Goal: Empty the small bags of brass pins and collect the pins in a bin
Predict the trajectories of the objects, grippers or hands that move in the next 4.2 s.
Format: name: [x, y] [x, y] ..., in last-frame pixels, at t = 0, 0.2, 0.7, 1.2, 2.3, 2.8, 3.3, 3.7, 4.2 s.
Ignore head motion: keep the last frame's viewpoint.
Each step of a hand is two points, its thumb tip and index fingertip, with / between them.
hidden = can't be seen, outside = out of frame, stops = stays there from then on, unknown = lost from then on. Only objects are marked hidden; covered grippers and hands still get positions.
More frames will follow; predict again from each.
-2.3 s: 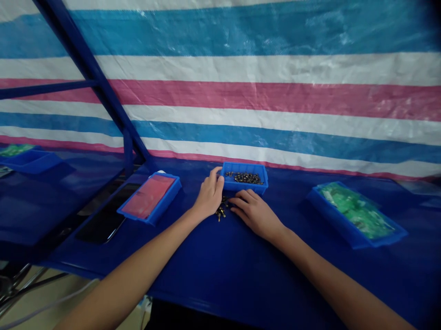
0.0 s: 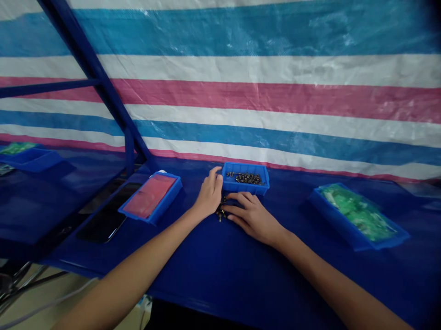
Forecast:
right hand: [230, 218]/[219, 209] [230, 221]/[220, 214] [237, 212]/[233, 210] [247, 200]/[250, 197] [231, 211]/[222, 199] [238, 209]/[236, 208] [243, 204]/[239, 200] [262, 185]/[260, 181] [235, 207]/[223, 196]

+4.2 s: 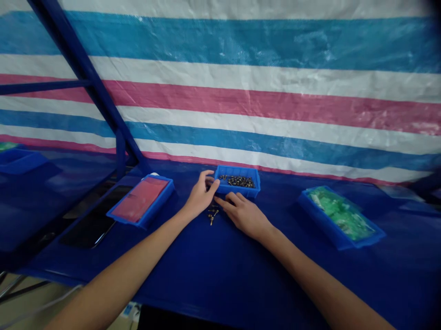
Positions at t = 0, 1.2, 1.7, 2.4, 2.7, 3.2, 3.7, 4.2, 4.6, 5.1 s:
left hand: [218, 180]/[215, 173] [236, 208]/[230, 203] [231, 197]/[230, 200] [228, 200]/[230, 200] [226, 196]/[229, 198] [221, 189]/[218, 198] [213, 180]/[210, 196] [213, 180]/[212, 195] stops
right hand: [227, 209]/[216, 198] [243, 202]/[241, 199] [242, 203]/[240, 197] [250, 193]/[248, 185] [233, 210]/[230, 208] [238, 205]/[235, 204] [243, 217]/[244, 211] [246, 206]/[248, 205] [246, 201]/[250, 198] [236, 206]/[233, 199]

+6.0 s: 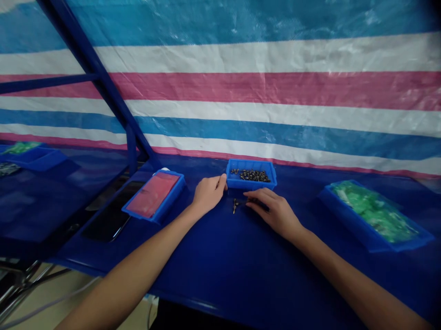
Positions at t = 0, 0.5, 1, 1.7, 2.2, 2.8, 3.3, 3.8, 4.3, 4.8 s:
right hand: [251, 204]/[245, 198] [252, 203]/[252, 199] [268, 183]/[268, 175] [247, 208]/[245, 208] [251, 205]/[247, 202] [251, 204]/[247, 199] [258, 196]/[254, 186] [240, 210]/[236, 205] [244, 208]/[239, 207] [250, 194]/[244, 184]

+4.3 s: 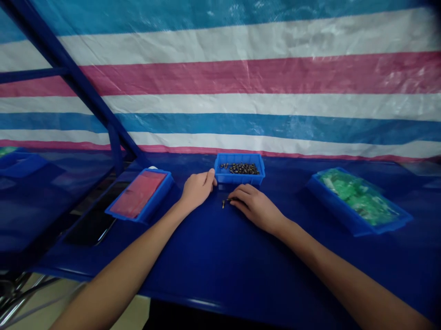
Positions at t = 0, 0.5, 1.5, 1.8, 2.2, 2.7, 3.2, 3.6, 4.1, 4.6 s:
blue plastic bin: [240, 169] [240, 169] [240, 169] [240, 169] [238, 169] [243, 170] [247, 176] [249, 180] [260, 177] [255, 175]
blue plastic bin: [140, 196] [140, 196] [140, 196] [140, 196] [140, 196] [140, 196] [139, 199] [151, 193] [207, 178] [228, 172]
stack of small red bags: [139, 193] [139, 193] [139, 193] [139, 193] [139, 193] [139, 193] [136, 195] [147, 189] [210, 175] [237, 176]
pile of brass pins: [242, 169] [242, 169] [242, 169] [242, 169] [238, 170] [243, 170] [250, 176] [252, 182] [267, 181] hidden
single brass pin: [223, 204] [223, 204] [225, 200] [251, 172] hidden hidden hidden hidden hidden hidden
left hand: [214, 170]/[216, 187] [213, 170]/[215, 187] [213, 170]/[216, 187] [213, 170]/[216, 187] [212, 170]/[216, 187] [207, 175]/[211, 183] [137, 216]/[113, 198] [149, 213]/[120, 198] [208, 205]/[202, 179] [238, 204]/[255, 184]
right hand: [232, 202]/[227, 201] [237, 188]/[231, 178] [228, 204]/[225, 199] [251, 178]/[251, 170] [247, 177]/[249, 167] [250, 178]/[257, 178] [256, 187]/[267, 163] [254, 197]/[272, 167] [265, 195]/[285, 166] [258, 203]/[253, 178]

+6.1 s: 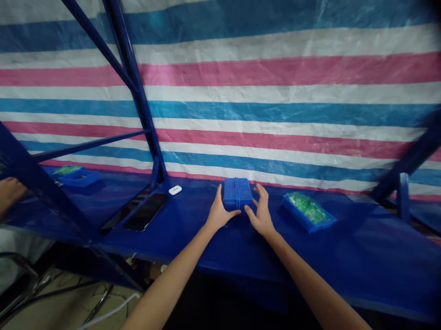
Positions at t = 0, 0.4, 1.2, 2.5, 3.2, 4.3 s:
blue plastic bin: [231, 193] [231, 193] [232, 193] [228, 193] [227, 196] [209, 193]
left hand: [240, 211]/[223, 185] [241, 206]/[231, 186] [235, 196]/[229, 190] [238, 200]/[231, 189] [240, 208]/[238, 196] [198, 191]/[203, 187]
right hand: [247, 206]/[255, 187] [252, 197]/[249, 187] [251, 197]/[253, 187] unknown

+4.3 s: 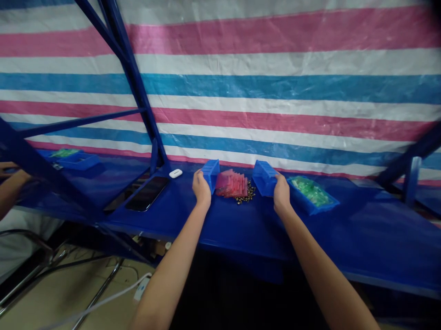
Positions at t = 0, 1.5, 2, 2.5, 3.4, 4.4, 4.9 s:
blue plastic bin: [209, 176] [220, 162] stops
left hand: [198, 174]/[203, 170] [214, 162]/[205, 156] [211, 165]/[213, 163] [215, 164]/[208, 159] [243, 201]/[245, 177] [243, 190]/[243, 188] [227, 172]/[231, 171]

